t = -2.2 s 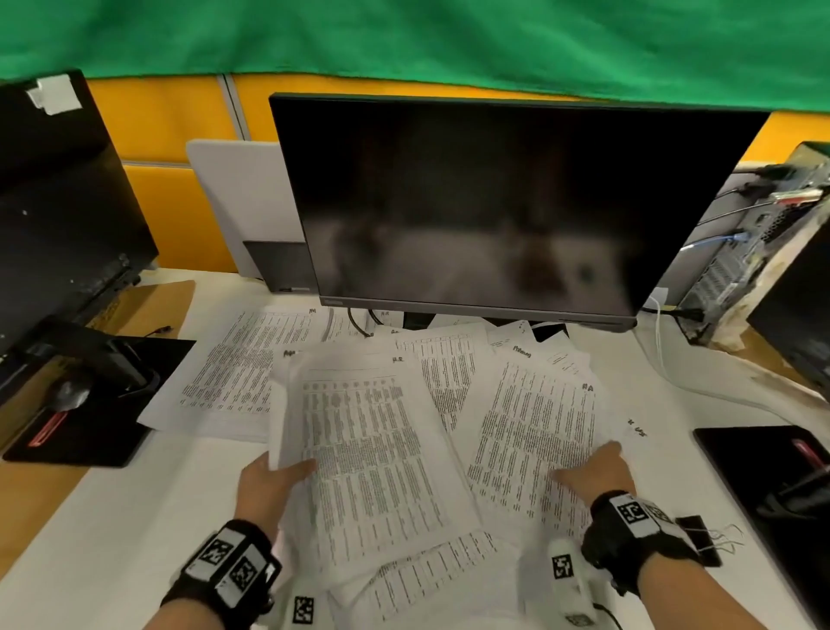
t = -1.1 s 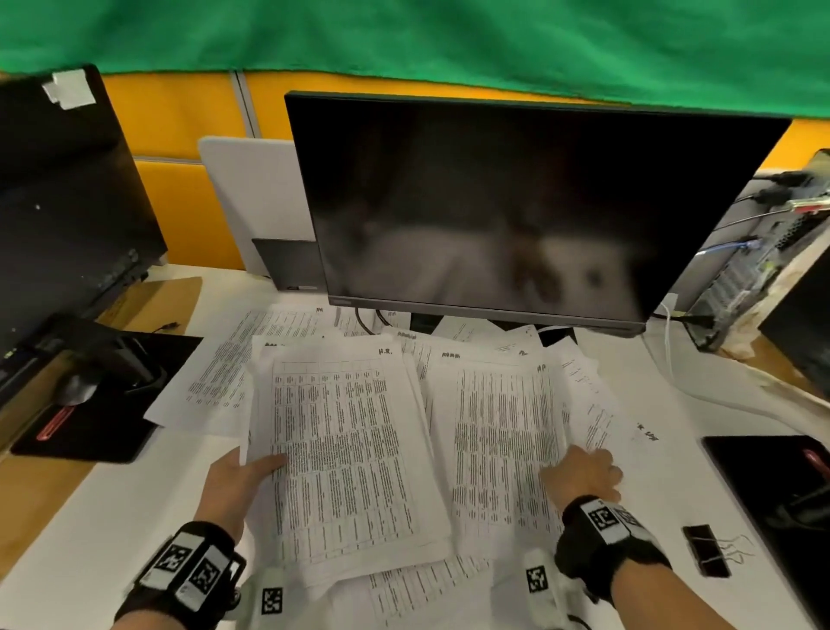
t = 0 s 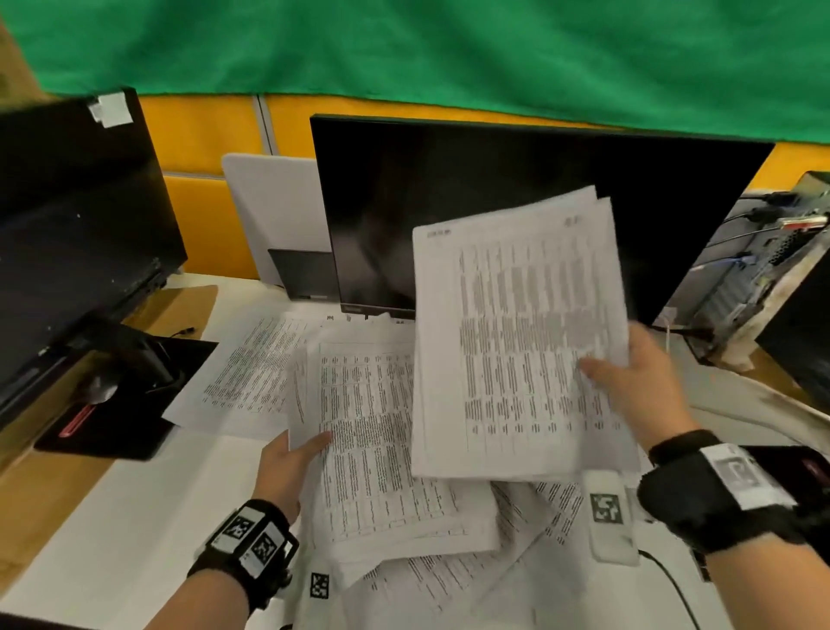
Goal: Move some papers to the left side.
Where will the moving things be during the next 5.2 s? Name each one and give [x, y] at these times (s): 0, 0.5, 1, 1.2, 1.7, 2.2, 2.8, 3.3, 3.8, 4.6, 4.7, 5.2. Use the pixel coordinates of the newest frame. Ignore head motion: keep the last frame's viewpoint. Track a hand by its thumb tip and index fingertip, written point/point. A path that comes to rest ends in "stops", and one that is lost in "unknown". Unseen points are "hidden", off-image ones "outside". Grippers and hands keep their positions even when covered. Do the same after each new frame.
stack of printed papers: [373, 448] [442, 446] [450, 451] [418, 439] [304, 431] [294, 437] [325, 425] [400, 422] [333, 414] [363, 414] [365, 414] [337, 421]
left hand: [332, 435]/[325, 424] [370, 424]/[367, 416] [412, 462]/[399, 445] [365, 459]/[361, 444] [250, 451]/[248, 441] [236, 460]/[234, 448] [272, 442]/[272, 434] [333, 403]/[335, 416] [278, 435]/[277, 422] [307, 433]/[306, 424] [307, 434]/[305, 426] [281, 444]/[278, 432]
right hand: [579, 356]/[587, 323] [500, 454]/[504, 434] [490, 463]/[487, 435] [496, 442]/[497, 431] [476, 473]/[488, 457] [453, 467]/[498, 444] [573, 432]/[577, 426] [445, 461]/[456, 426] [438, 459]/[477, 438] [546, 498]/[579, 504] [545, 498]/[584, 499] [570, 440]/[566, 445]

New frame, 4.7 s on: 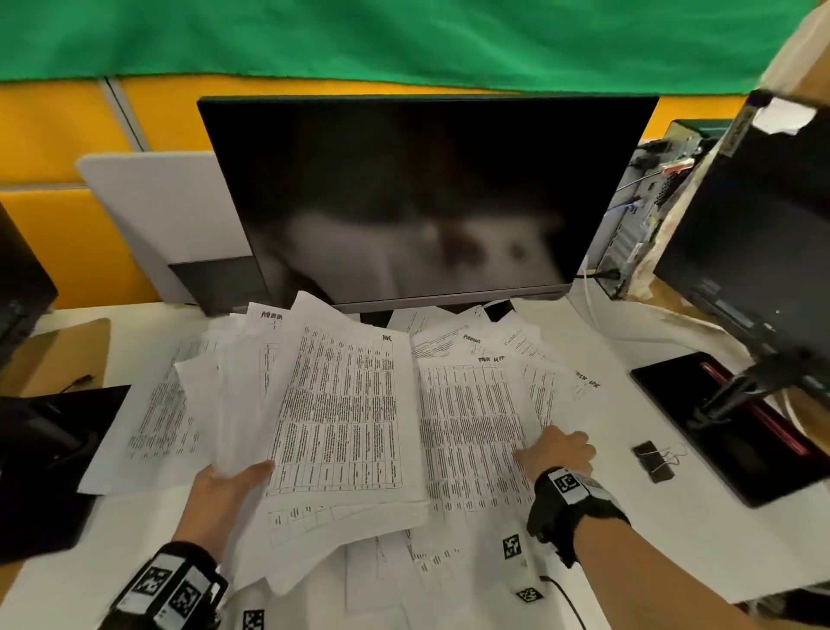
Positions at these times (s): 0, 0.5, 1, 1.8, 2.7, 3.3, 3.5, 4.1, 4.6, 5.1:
stack of printed papers: [331, 422] [300, 438] [324, 442] [473, 406] [624, 346] [638, 325] [658, 318] [602, 322] [602, 329] [623, 321]
left hand: [272, 462]/[266, 453] [243, 480]/[236, 468] [288, 465]/[285, 460] [367, 436]/[373, 434] [454, 505]/[435, 490] [400, 455]/[407, 459] [408, 432]/[418, 448] [386, 433]/[348, 454] [392, 479]/[332, 457] [389, 483]/[362, 466]
right hand: [517, 453]/[549, 444] [532, 396]/[529, 401] [494, 372]/[487, 378] [523, 431]/[516, 413] [664, 387]/[664, 367] [674, 373]/[676, 347] [686, 362]/[693, 343] [634, 370]/[636, 351] [637, 376]/[639, 353] [661, 366]/[665, 339]

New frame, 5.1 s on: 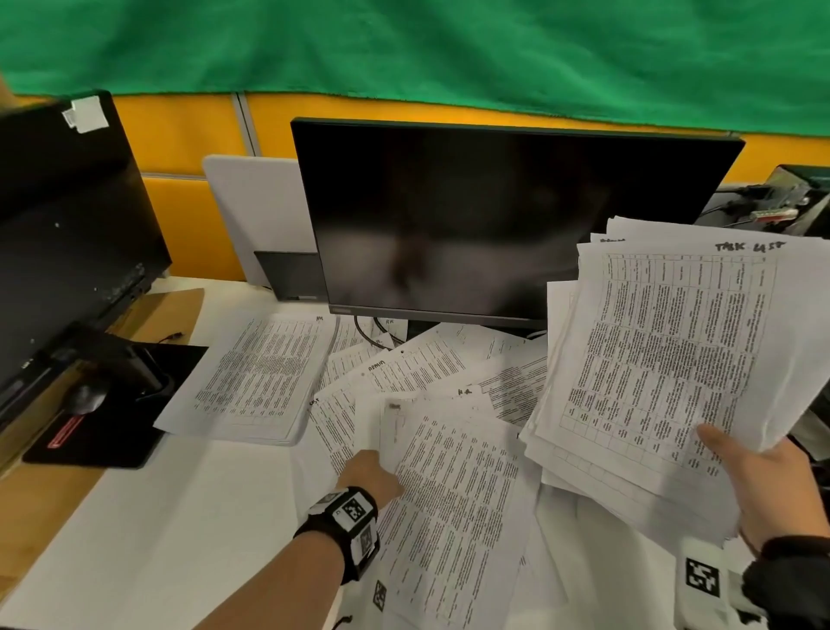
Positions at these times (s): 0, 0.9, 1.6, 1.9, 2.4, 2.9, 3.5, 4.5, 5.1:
stack of printed papers: [668, 374] [504, 434] [618, 375] [624, 374] [645, 382] [634, 390] [566, 371] [488, 415] [606, 393]
left hand: [400, 484]/[380, 463] [438, 421]/[432, 404] [402, 474]/[348, 437] [395, 460]/[389, 452] [397, 396]/[372, 401] [373, 380]/[363, 367] [289, 242]/[291, 220] [419, 409]/[422, 384] [419, 427]/[379, 387]
right hand: [702, 431]/[716, 403] [585, 427]/[563, 425] [646, 419]/[657, 398] [661, 418]/[673, 398] [685, 423]/[695, 402] [671, 432]/[675, 416] [607, 408]/[609, 388] [559, 396]/[536, 397] [648, 424]/[655, 400]

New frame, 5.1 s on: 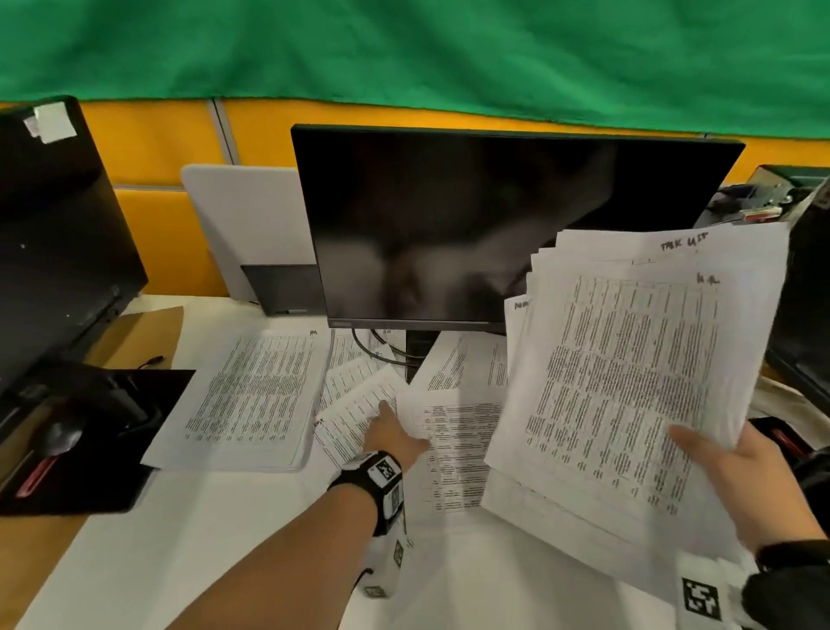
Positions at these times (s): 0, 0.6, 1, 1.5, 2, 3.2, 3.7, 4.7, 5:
stack of printed papers: [629, 396] [665, 379] [702, 375] [731, 366] [734, 365] [708, 376] [528, 417] [294, 410] [280, 416]
left hand: [431, 442]/[385, 402] [373, 492]/[350, 468] [411, 468]/[364, 433] [496, 418]/[479, 416] [501, 428]/[450, 380] [448, 304]/[451, 295] [464, 419]/[465, 394] [242, 438]/[238, 421] [231, 447]/[227, 433]
right hand: [677, 426]/[678, 401] [706, 413]/[712, 389] [764, 419]/[759, 395] [783, 406]/[781, 377] [782, 404]/[778, 379] [742, 413]/[737, 390] [626, 413]/[596, 417] [439, 500]/[457, 453] [507, 514]/[535, 473]

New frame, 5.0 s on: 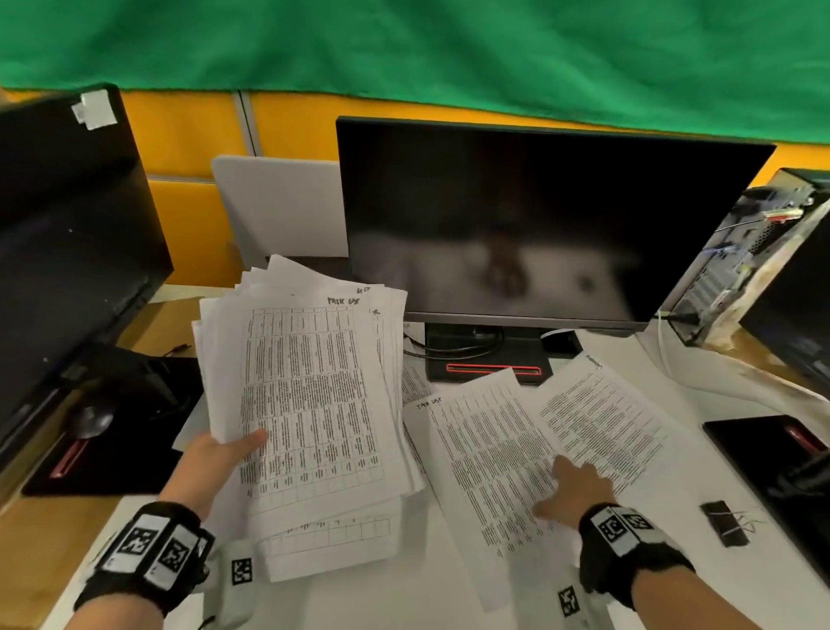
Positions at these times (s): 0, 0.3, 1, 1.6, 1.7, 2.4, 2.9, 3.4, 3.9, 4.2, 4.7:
stack of printed papers: [311, 403] [331, 409] [374, 414] [379, 416] [380, 418] [424, 436] [309, 430] [302, 418] [298, 422] [293, 421] [313, 426]
left hand: [266, 432]/[260, 418] [285, 431]/[279, 422] [341, 442]/[333, 446] [346, 441]/[333, 441] [349, 442]/[336, 440] [387, 449]/[375, 438] [247, 451]/[247, 438] [249, 447]/[246, 432] [243, 448]/[239, 432] [242, 454]/[236, 439] [257, 452]/[255, 437]
right hand: [531, 503]/[556, 464] [550, 487]/[572, 468] [597, 490]/[638, 492] [631, 450]/[635, 458] [616, 444]/[622, 450] [479, 476]/[466, 436] [421, 439]/[419, 438] [471, 469]/[485, 427] [435, 454]/[422, 436] [475, 457]/[476, 466] [490, 471]/[506, 440]

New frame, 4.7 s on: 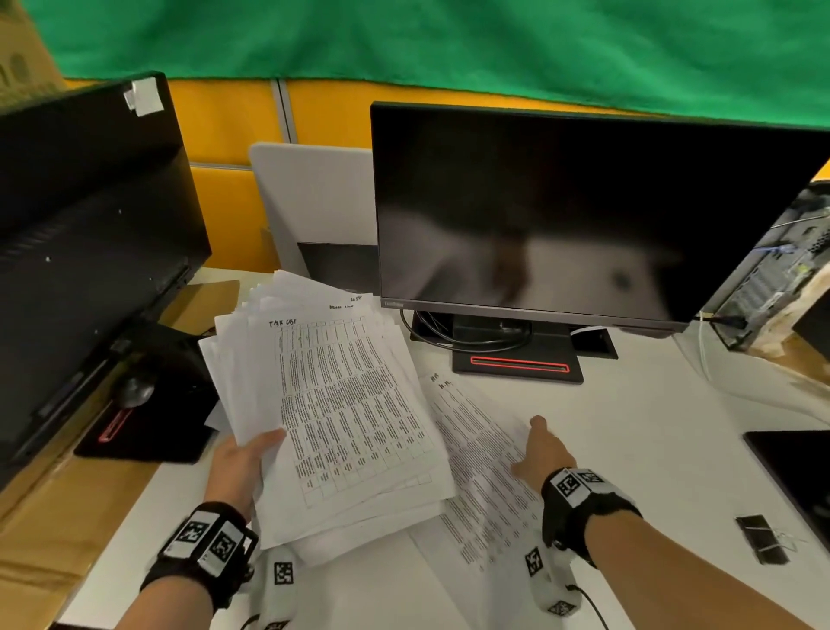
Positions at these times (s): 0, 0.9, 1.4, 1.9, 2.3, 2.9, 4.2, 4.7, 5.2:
stack of printed papers: [337, 409] [433, 451] [493, 373] [513, 395] [506, 386] stops
left hand: [283, 431]/[282, 416] [360, 454]/[358, 444] [430, 390]/[413, 357] [457, 360]/[454, 340] [447, 333]/[432, 320] [453, 328]/[445, 314] [428, 292]/[436, 297] [442, 329]/[431, 307] [437, 367]/[442, 342]
right hand: [511, 466]/[529, 436] [519, 437]/[512, 428] [533, 409]/[528, 379] [553, 393]/[557, 357] [571, 377]/[568, 344] [606, 312]/[583, 327] [545, 372]/[555, 351] [551, 369]/[558, 348] [536, 379]/[547, 357]

